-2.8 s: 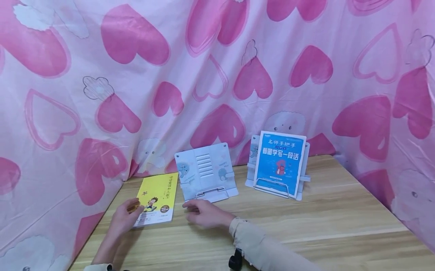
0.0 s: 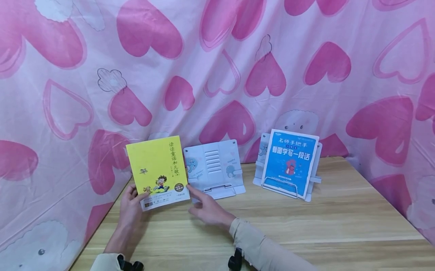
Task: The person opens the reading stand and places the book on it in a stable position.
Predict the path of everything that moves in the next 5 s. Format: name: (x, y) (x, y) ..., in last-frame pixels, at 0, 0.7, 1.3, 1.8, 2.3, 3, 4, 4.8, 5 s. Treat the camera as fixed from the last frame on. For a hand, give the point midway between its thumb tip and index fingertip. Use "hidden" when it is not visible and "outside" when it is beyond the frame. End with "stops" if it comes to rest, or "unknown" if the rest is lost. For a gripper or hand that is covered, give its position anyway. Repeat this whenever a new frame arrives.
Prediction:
yellow children's book: (159, 172) (158, 167) (178, 164) (195, 156) (207, 144) (215, 142) (212, 146) (211, 150) (211, 151)
left hand: (145, 188) (150, 184) (165, 184) (183, 176) (193, 164) (197, 161) (196, 166) (194, 169) (195, 169)
right hand: (186, 198) (193, 188) (209, 185) (225, 178) (234, 169) (238, 166) (237, 169) stops

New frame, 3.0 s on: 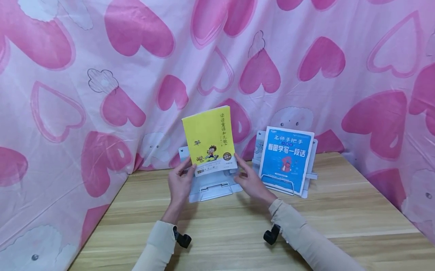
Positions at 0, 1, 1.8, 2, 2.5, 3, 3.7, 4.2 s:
yellow children's book: (210, 141) (207, 145) (207, 150) (206, 150) (208, 155) (210, 162) (205, 164) (203, 164)
pale blue reading stand: (212, 182) (212, 182) (212, 182) (212, 182) (212, 182) (212, 182) (208, 194) (206, 195)
left hand: (193, 160) (191, 166) (190, 169) (190, 169) (193, 175) (193, 176) (182, 170) (181, 172)
right hand: (234, 165) (233, 168) (233, 170) (233, 170) (234, 171) (232, 174) (228, 177) (228, 172)

